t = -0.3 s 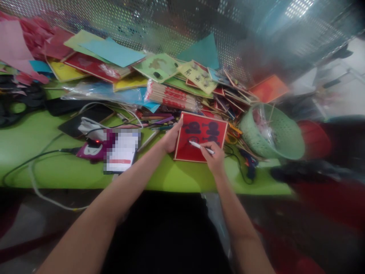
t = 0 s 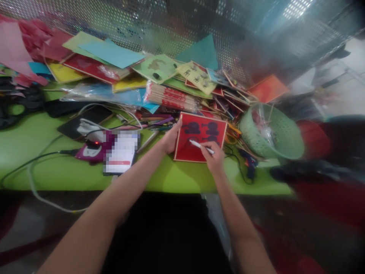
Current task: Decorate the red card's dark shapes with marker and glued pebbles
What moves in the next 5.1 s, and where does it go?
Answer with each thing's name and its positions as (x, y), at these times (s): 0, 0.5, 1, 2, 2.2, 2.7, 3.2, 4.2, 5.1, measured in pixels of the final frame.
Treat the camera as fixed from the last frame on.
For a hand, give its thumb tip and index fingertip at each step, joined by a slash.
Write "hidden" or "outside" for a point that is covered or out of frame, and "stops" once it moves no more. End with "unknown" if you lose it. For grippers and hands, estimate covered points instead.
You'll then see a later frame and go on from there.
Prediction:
white marker: (201, 146) (204, 146) (205, 146) (202, 148) (203, 149) (202, 148) (204, 149) (204, 149) (209, 148)
right hand: (202, 146)/(200, 147) (205, 145)/(204, 145) (205, 145)/(204, 145) (202, 148)/(201, 149) (204, 148)/(202, 149) (202, 148)/(200, 148) (204, 148)/(203, 149) (204, 148)/(203, 149) (210, 147)/(208, 148)

